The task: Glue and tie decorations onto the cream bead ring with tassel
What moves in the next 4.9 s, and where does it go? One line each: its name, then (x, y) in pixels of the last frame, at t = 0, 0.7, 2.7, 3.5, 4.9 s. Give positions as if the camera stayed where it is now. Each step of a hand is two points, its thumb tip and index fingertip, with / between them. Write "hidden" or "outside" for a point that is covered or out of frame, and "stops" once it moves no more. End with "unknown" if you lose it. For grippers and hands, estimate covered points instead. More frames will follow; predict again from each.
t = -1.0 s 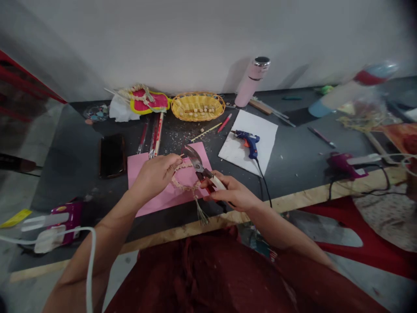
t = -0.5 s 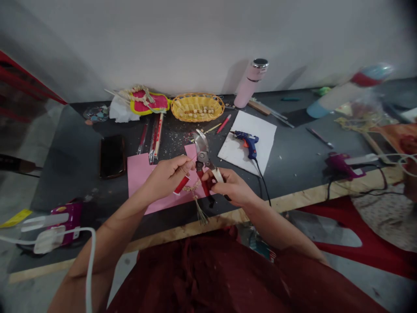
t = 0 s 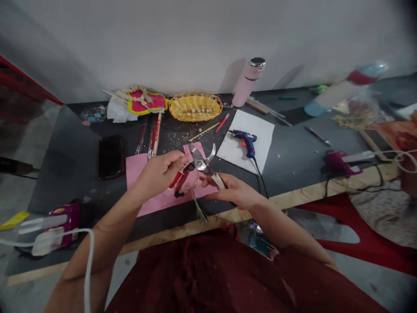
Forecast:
pruning shears with red and white handles: (208, 171) (226, 121) (191, 97) stops
small red flag on a thin stick: (176, 179) (153, 177) (172, 191) (161, 198) (167, 211)
slim purple craft knife: (318, 136) (318, 136) hidden (190, 179) (186, 186)
left hand: (186, 159)/(185, 167) (153, 151)/(156, 161) (176, 168)/(179, 177) (165, 176)/(171, 182) (172, 188)/(176, 195)
right hand: (211, 197)/(204, 188) (225, 135)/(229, 144) unknown

